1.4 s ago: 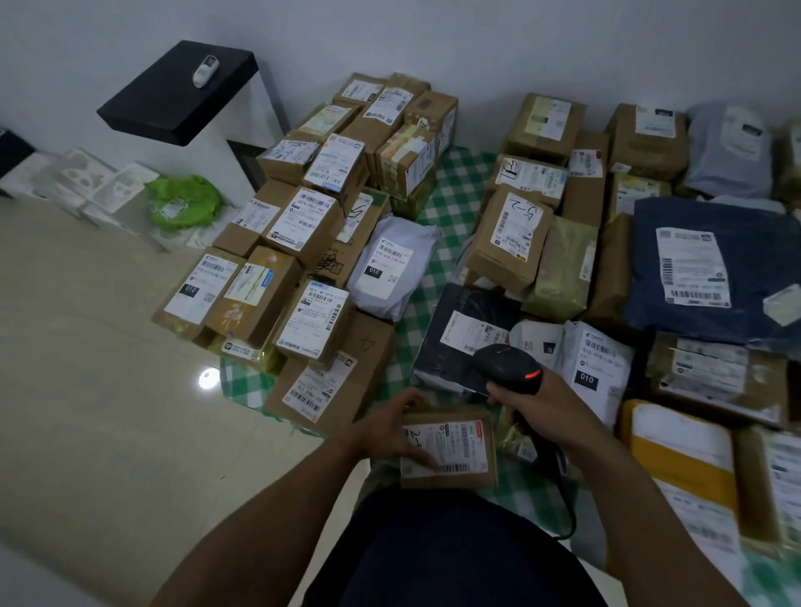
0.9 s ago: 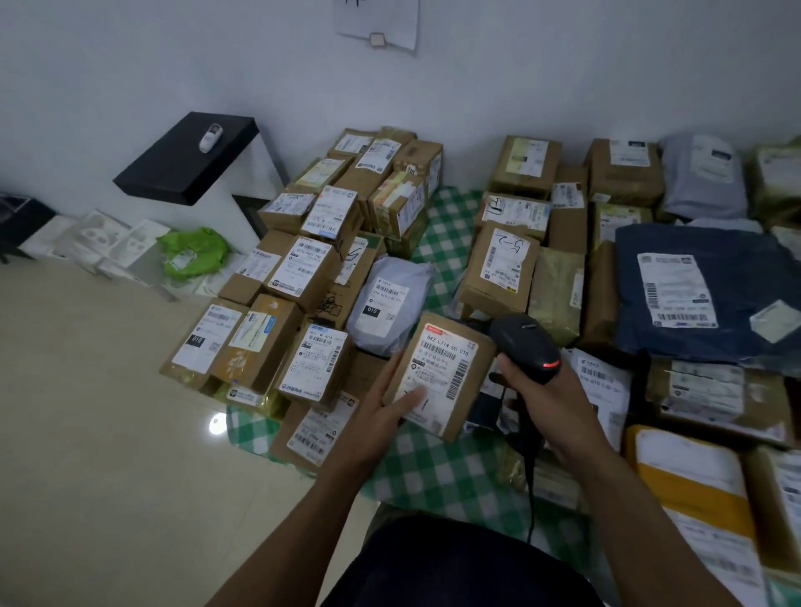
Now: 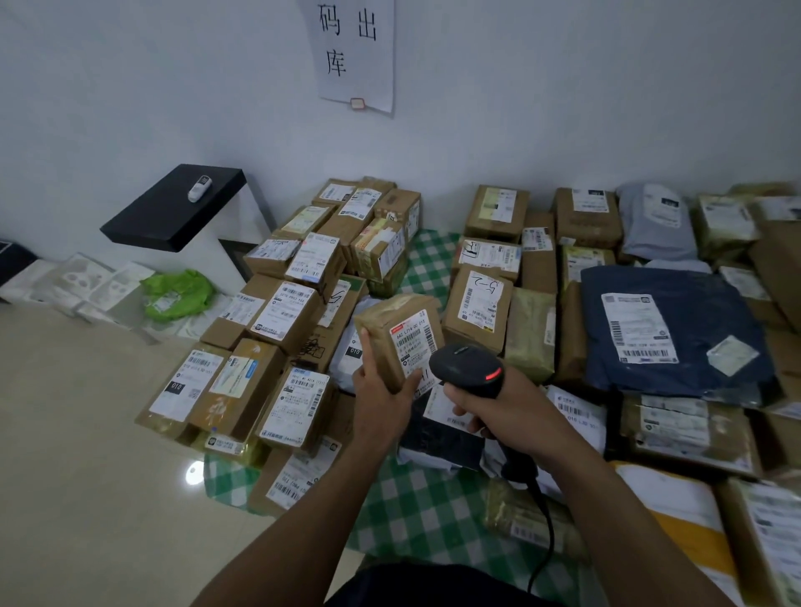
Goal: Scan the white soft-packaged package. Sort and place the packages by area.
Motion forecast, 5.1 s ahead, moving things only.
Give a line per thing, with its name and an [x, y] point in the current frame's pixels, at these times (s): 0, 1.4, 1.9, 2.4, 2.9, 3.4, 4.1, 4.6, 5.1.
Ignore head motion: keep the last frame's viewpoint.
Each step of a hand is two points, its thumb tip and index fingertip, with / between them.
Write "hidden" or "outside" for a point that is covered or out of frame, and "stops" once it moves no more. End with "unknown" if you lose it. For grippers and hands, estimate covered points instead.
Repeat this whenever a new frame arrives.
black handheld barcode scanner: [471, 375] [426, 397] [441, 400] [471, 393] [419, 391] [415, 391] [524, 357] [538, 350] [519, 344]
cardboard box marked 2-11: [403, 347] [336, 423] [343, 407] [346, 399] [313, 384] [279, 366] [269, 378] stops
cardboard box marked 5-2: [478, 308] [478, 308] [478, 308] [478, 308] [478, 308] [478, 308] [475, 305] [468, 317] [447, 316]
left hand: [427, 367]/[360, 325] [363, 444]/[315, 416] [369, 428]/[315, 400] [372, 408]/[345, 381] [298, 364]/[280, 341] [312, 391]/[279, 352] [469, 326]/[459, 313] [466, 350]/[438, 314] [446, 363]/[408, 312]
right hand: [446, 385]/[448, 369] [403, 411]/[407, 389] [417, 412]/[420, 391] [449, 403]/[452, 392] [397, 404]/[400, 389] [394, 406]/[397, 395] [498, 362]/[500, 357] [511, 352]/[523, 338] [490, 352]/[501, 333]

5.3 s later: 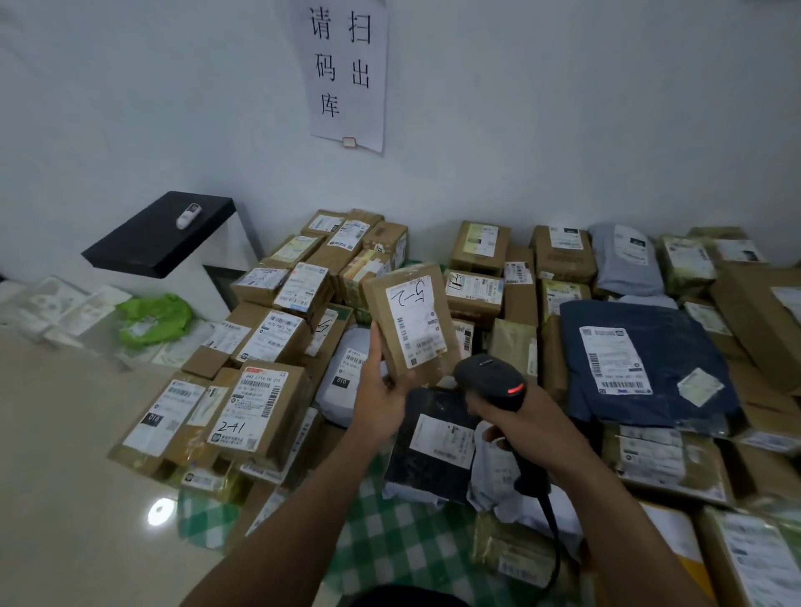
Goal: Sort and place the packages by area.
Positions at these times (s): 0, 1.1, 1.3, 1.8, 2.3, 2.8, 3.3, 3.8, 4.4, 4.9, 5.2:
black handheld barcode scanner: [493, 386] [481, 390] [481, 393] [459, 395] [467, 392] [501, 385] [521, 397] [520, 386] [496, 385] stops
cardboard box marked 5-2: [412, 325] [411, 329] [395, 342] [368, 341] [368, 349] [353, 361] stops
small cardboard box marked 2-3: [462, 339] [462, 339] [462, 339] [462, 339] [462, 339] [449, 338] [460, 343] [458, 343] [453, 386] [433, 366] [430, 368]
left hand: [417, 369]/[381, 322] [410, 369]/[382, 324] [393, 378]/[364, 335] [359, 347]/[339, 328] [388, 382]/[351, 348] [440, 369]/[423, 356] [462, 387]/[442, 373] [462, 382]/[440, 353] [464, 416]/[447, 388] [450, 387]/[402, 350] [446, 389]/[398, 352]
right hand: [469, 394]/[473, 378] [458, 399]/[460, 383] [459, 402]/[461, 387] [441, 404]/[441, 394] [448, 401]/[450, 398] [479, 392]/[480, 386] [499, 402]/[504, 393] [497, 390]/[504, 383] [473, 390]/[482, 368] [476, 392]/[479, 380] [472, 389]/[475, 379]

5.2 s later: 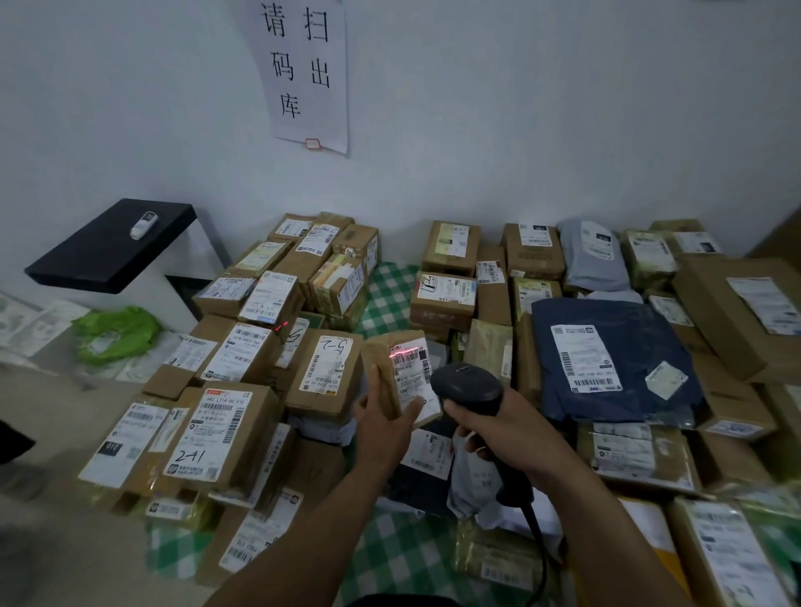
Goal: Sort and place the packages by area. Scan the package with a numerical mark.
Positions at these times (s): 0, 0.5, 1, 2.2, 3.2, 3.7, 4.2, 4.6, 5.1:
black handheld barcode scanner: [469, 392] [463, 394] [441, 408] [417, 436] [485, 432] [498, 404] [493, 398] [471, 397] [471, 397]
small cardboard box marked 2-3: [403, 378] [398, 379] [381, 422] [291, 466] [298, 466] stops
flat black mailer with white label: [423, 463] [423, 463] [423, 463] [423, 463] [410, 423] [426, 413] [411, 356] [398, 334] [390, 332]
left hand: [421, 397]/[371, 362] [415, 400]/[362, 365] [388, 451]/[367, 423] [330, 486]/[303, 487] [372, 447]/[376, 426] [395, 450]/[382, 409] [374, 368]/[366, 352] [373, 357]/[360, 348] [367, 358]/[354, 351]
right hand: [445, 400]/[448, 389] [440, 403]/[440, 394] [419, 418]/[421, 397] [395, 450]/[397, 438] [462, 435]/[466, 423] [466, 422]/[485, 396] [469, 408]/[474, 390] [447, 406]/[448, 394] [447, 409]/[448, 396]

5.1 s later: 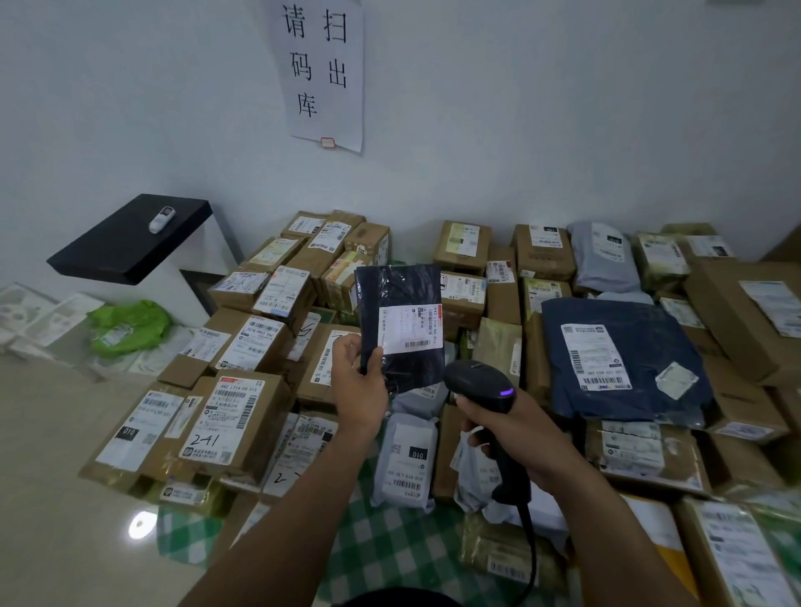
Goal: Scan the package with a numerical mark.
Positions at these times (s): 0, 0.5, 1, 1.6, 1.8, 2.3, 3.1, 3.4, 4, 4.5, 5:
black handheld barcode scanner: [482, 389] [439, 310] [400, 231] [410, 250] [426, 281] [446, 366] [467, 378] [472, 376] [489, 357] [446, 346] [438, 347]
flat black mailer with white label: [402, 327] [350, 278] [342, 230] [337, 244] stops
small white soft package: [407, 461] [407, 461] [407, 461] [407, 461] [407, 461] [419, 464] [425, 438] [429, 432] [426, 356] [411, 332] [411, 330]
left hand: [380, 350]/[367, 343] [320, 288]/[304, 277] [316, 224]/[309, 218] [366, 264]/[363, 255] [397, 339]/[395, 332] [407, 461]/[398, 439] [417, 393]/[413, 397] [419, 388]/[416, 388] [414, 370]/[380, 343] [404, 349]/[384, 307] [402, 347]/[385, 305]
right hand: [458, 400]/[459, 388] [420, 324]/[423, 299] [387, 245]/[389, 226] [397, 261]/[398, 245] [409, 290]/[415, 277] [427, 375]/[431, 368] [436, 406]/[453, 376] [445, 404]/[450, 374] [455, 358]/[473, 347] [425, 357]/[436, 336] [416, 358]/[424, 340]

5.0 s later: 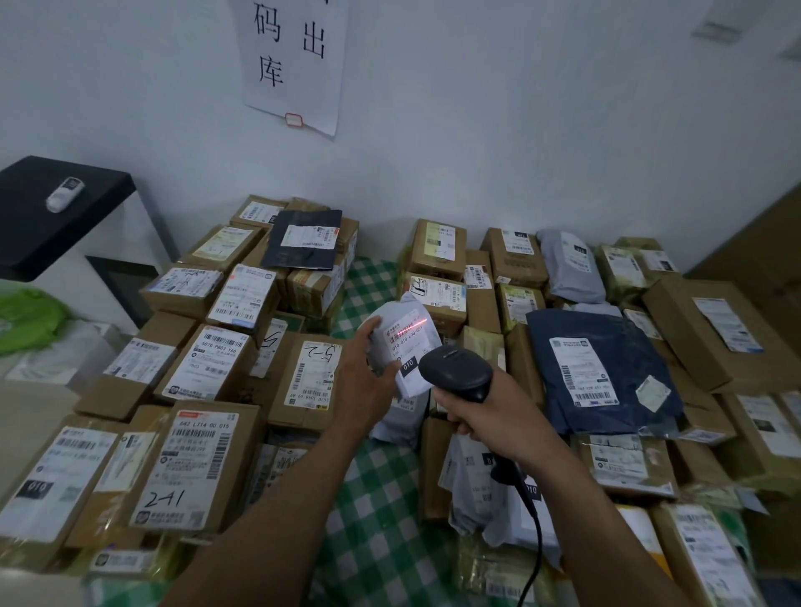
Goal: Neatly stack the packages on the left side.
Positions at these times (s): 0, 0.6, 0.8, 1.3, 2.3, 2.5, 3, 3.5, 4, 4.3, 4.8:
black handheld barcode scanner: [458, 377] [455, 372] [444, 367] [426, 370] [482, 387] [475, 386] [488, 378] [457, 352] [486, 337] [484, 338] [452, 356]
small white soft package: [405, 347] [406, 348] [371, 332] [302, 362] [300, 369] stops
long pale grey soft package: [400, 419] [400, 419] [400, 419] [400, 419] [419, 356] [413, 357] [429, 329] [415, 389] [417, 365] [403, 363] [394, 337]
left hand: [397, 366]/[378, 320] [393, 357]/[362, 305] [351, 326]/[329, 283] [341, 367]/[329, 335] [384, 412]/[388, 412] [385, 415]/[382, 413] [398, 377]/[389, 364] [407, 352]/[406, 338] [411, 375]/[378, 331] [402, 378]/[367, 336] [392, 355]/[360, 320]
right hand: [435, 390]/[440, 367] [431, 387]/[440, 360] [420, 380]/[428, 351] [406, 383]/[413, 349] [461, 395]/[468, 377] [455, 395]/[462, 380] [466, 385]/[476, 368] [432, 392]/[451, 338] [451, 356]/[454, 349] [456, 346]/[464, 332] [429, 369]/[437, 348]

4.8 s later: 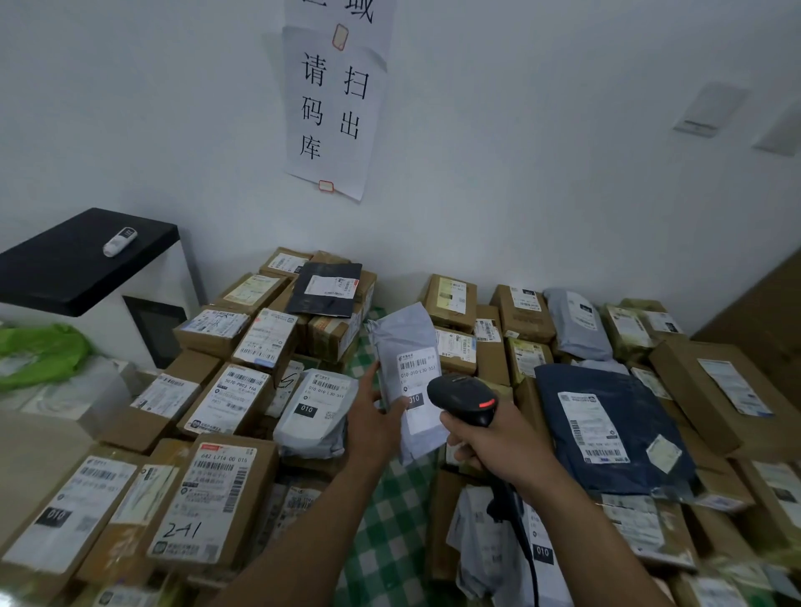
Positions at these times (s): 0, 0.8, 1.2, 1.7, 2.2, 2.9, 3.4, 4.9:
black handheld barcode scanner: [464, 402] [467, 389] [407, 369] [402, 321] [420, 315] [491, 335] [495, 339] [484, 370]
long pale grey soft package: [412, 379] [412, 378] [361, 369] [330, 288] [342, 284] [334, 291] stops
taped cardboard box with handwritten number: [456, 349] [456, 349] [456, 349] [456, 349] [456, 349] [447, 336] [445, 352] [424, 357]
left hand: [406, 400]/[377, 365] [405, 385]/[378, 353] [345, 369]/[332, 366] [318, 302]/[309, 286] [334, 289]/[327, 277] [446, 348]/[437, 329] [429, 370]/[417, 351] [429, 383]/[396, 337]
right hand: [443, 413]/[450, 393] [445, 395]/[454, 374] [385, 380]/[394, 355] [383, 329]/[392, 313] [404, 322]/[410, 312] [474, 340]/[483, 326] [478, 342]/[484, 332] [461, 378]/[464, 355]

